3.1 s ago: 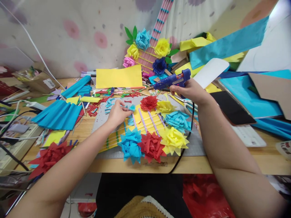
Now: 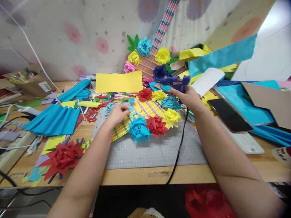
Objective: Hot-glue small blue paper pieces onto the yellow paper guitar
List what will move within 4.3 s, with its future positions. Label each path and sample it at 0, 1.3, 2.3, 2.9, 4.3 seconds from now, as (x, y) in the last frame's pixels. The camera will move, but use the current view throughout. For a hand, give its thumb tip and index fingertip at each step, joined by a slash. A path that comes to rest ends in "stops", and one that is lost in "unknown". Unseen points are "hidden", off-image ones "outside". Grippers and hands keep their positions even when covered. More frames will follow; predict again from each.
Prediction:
blue hot glue gun: (177, 82) (159, 100) hidden (157, 102) (163, 96)
small blue paper piece: (130, 109) (135, 107) (137, 110) (137, 110) (135, 109)
left hand: (128, 112)/(129, 112) (138, 107)/(134, 109) (138, 110)/(136, 112) (138, 109)/(136, 112) (137, 108)/(134, 111)
right hand: (169, 89)/(171, 92) (155, 108)/(158, 106) unknown

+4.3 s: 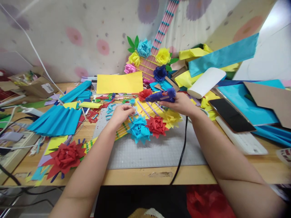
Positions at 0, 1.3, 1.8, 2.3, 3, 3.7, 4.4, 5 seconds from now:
blue hot glue gun: (164, 96) (196, 76) (193, 79) (191, 82) (188, 83) stops
small blue paper piece: (135, 110) (128, 107) (122, 104) (122, 107) (122, 105) (128, 104) hidden hidden
left hand: (137, 109)/(134, 111) (132, 108)/(126, 108) (127, 105)/(122, 105) (123, 110)/(122, 110) (123, 107)/(121, 107) (128, 104)/(128, 104) (130, 106)/(127, 99) (130, 105)/(126, 98)
right hand: (159, 103)/(161, 102) (187, 82)/(189, 90) (184, 84)/(188, 92) (182, 87)/(185, 94) (180, 89)/(183, 95) stops

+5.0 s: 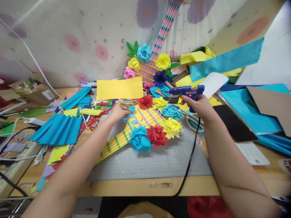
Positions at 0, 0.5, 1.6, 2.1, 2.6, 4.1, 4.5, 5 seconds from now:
blue hot glue gun: (188, 91) (183, 94) (176, 97) (175, 98) (168, 106) (164, 110) (167, 108) (170, 106)
small blue paper piece: hidden hidden (131, 120) (135, 119) (137, 116) (143, 117) (143, 117) (139, 110)
left hand: (131, 113)/(126, 106) (131, 120)/(130, 119) (131, 120)/(131, 122) (134, 118)/(131, 119) (137, 117)/(136, 120) (143, 119)/(141, 122) (145, 118)/(141, 121) (141, 111)/(138, 113)
right hand: (180, 97)/(183, 103) (176, 100)/(180, 106) (170, 104)/(174, 110) (169, 104)/(174, 110) (164, 114)/(166, 112) (161, 116)/(163, 113) (164, 116)/(164, 113) (167, 114)/(166, 110)

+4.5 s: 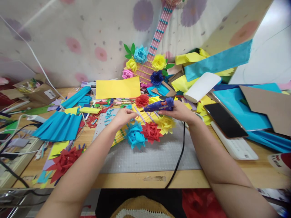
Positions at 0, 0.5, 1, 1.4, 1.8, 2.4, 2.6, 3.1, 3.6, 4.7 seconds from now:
blue hot glue gun: (161, 106) (164, 104) (181, 92) (185, 90) (188, 88) (190, 87) stops
small blue paper piece: (138, 114) (134, 108) (131, 103) (134, 105) (134, 103) (135, 106) hidden hidden hidden hidden
left hand: (140, 115)/(136, 118) (136, 109)/(134, 111) (133, 105)/(132, 105) (135, 106)/(134, 107) (135, 104)/(134, 102) (133, 105)/(134, 103) (132, 105)/(133, 103) (131, 106)/(133, 102) (132, 106)/(133, 107) (132, 106)/(133, 107)
right hand: (157, 113)/(159, 111) (160, 111)/(161, 108) (174, 98)/(177, 102) (177, 96)/(181, 101) (179, 94)/(182, 99) (181, 93)/(182, 98) (181, 93)/(180, 96) (180, 93)/(182, 98) (181, 93)/(186, 98) (181, 93)/(186, 98)

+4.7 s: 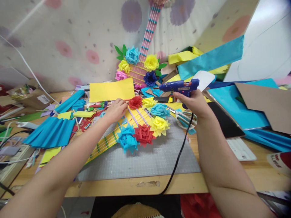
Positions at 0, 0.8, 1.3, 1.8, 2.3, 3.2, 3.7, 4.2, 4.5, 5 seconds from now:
blue hot glue gun: (181, 87) (180, 87) (179, 87) (180, 87) (179, 88) (177, 89) (177, 89) (169, 93) (168, 94) (156, 103)
left hand: (125, 109)/(127, 110) (125, 111)/(126, 111) (124, 112)/(126, 109) (125, 111)/(127, 110) (124, 113)/(125, 111) (121, 113)/(122, 106) (118, 106)/(119, 103) (123, 120)/(122, 120) (124, 121)/(123, 122) (126, 117)/(125, 116)
right hand: (172, 94)/(178, 98) (171, 94)/(176, 98) (170, 94)/(176, 98) (171, 94)/(176, 97) (171, 94)/(176, 99) (168, 96)/(174, 101) (169, 95)/(174, 100) (162, 99)/(168, 104) (161, 100)/(167, 105) (151, 110)/(154, 109)

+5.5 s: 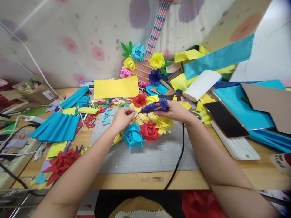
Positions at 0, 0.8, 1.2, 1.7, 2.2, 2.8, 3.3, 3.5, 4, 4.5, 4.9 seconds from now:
blue hot glue gun: (156, 107) (156, 107) (157, 106) (156, 107) (165, 100) (174, 94) (182, 90) (183, 90) (183, 89) (181, 90) (179, 91)
yellow paper guitar with flowers: (127, 124) (127, 124) (127, 124) (127, 124) (127, 124) (127, 124) (127, 124) (127, 124) (127, 124) (128, 128) (130, 131)
small blue paper piece: (135, 113) (137, 113) (137, 113) (136, 113) (125, 108) (118, 108) (116, 106) (118, 109) (116, 124) (119, 126) (122, 130)
left hand: (134, 114)/(135, 114) (136, 114)/(136, 116) (137, 114)/(136, 116) (137, 113)/(136, 116) (126, 108)/(125, 109) (120, 108)/(117, 109) (119, 107)/(116, 107) (120, 110)/(117, 110) (121, 124)/(116, 122) (123, 126)/(119, 125) (127, 130)/(121, 129)
right hand: (153, 114)/(155, 110) (153, 113)/(155, 110) (154, 112)/(156, 110) (153, 113)/(156, 111) (160, 107)/(161, 104) (167, 101)/(172, 103) (173, 97)/(178, 101) (174, 96)/(179, 100) (175, 96)/(179, 101) (173, 97)/(177, 101) (171, 97)/(176, 101)

